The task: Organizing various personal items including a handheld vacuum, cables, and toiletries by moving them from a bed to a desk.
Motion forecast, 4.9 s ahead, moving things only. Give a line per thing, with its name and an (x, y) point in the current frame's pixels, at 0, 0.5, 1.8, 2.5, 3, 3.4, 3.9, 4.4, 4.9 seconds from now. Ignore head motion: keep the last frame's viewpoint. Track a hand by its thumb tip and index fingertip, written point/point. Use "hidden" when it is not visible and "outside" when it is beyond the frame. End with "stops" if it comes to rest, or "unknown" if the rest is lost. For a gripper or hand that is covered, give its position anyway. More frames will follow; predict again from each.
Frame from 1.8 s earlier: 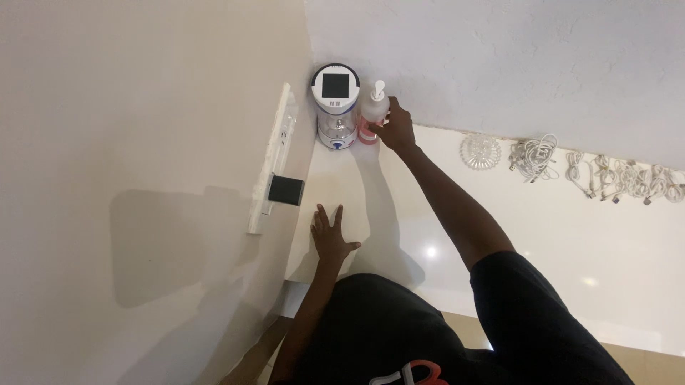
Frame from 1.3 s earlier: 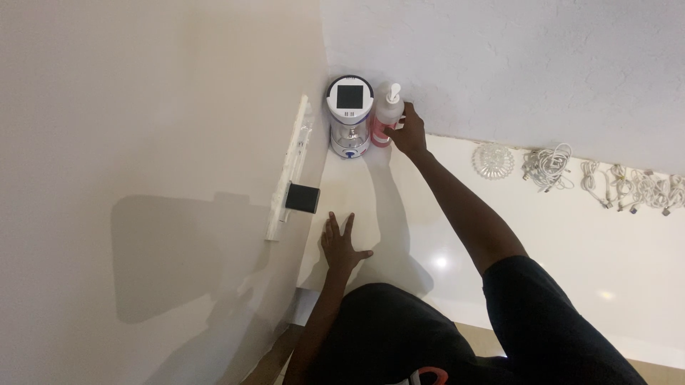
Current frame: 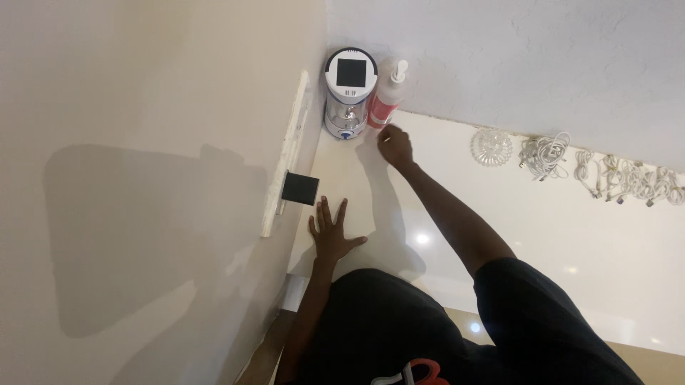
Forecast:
left hand: (367, 241)/(343, 200) (366, 240)/(343, 199) (411, 125)/(389, 95) (405, 90)/(389, 68) (391, 115)/(385, 90) (380, 165)/(374, 145) (392, 169)/(388, 133) (384, 201)/(380, 173) (382, 214)/(376, 194)
right hand: (381, 136)/(384, 136) (381, 107)/(392, 71) (391, 71)/(407, 73) (402, 76)/(404, 66) (402, 79)/(408, 72) (398, 73)/(411, 74) (401, 74)/(410, 71) (398, 71)/(409, 69) (399, 135)/(412, 102)

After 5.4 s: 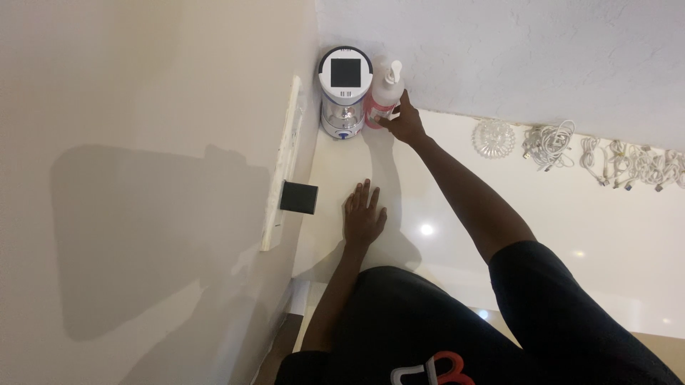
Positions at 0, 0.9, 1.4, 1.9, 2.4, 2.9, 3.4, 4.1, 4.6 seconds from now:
left hand: (383, 210)/(375, 188) (386, 211)/(378, 189) (445, 231)/(437, 204) (463, 320)/(478, 310) outside outside outside outside outside
right hand: (373, 120)/(393, 87) (389, 220)/(391, 216) (426, 273)/(426, 268) outside outside outside outside outside outside

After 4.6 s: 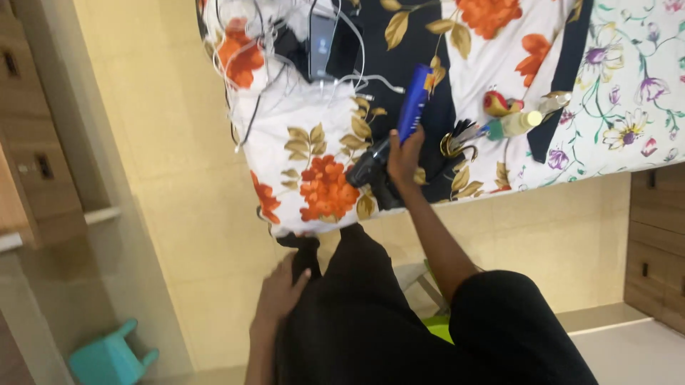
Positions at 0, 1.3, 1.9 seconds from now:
blue Nivea lotion bottle: (413, 105) outside outside
left hand: (308, 272)/(293, 251) outside outside
right hand: (396, 133)/(416, 125) outside outside

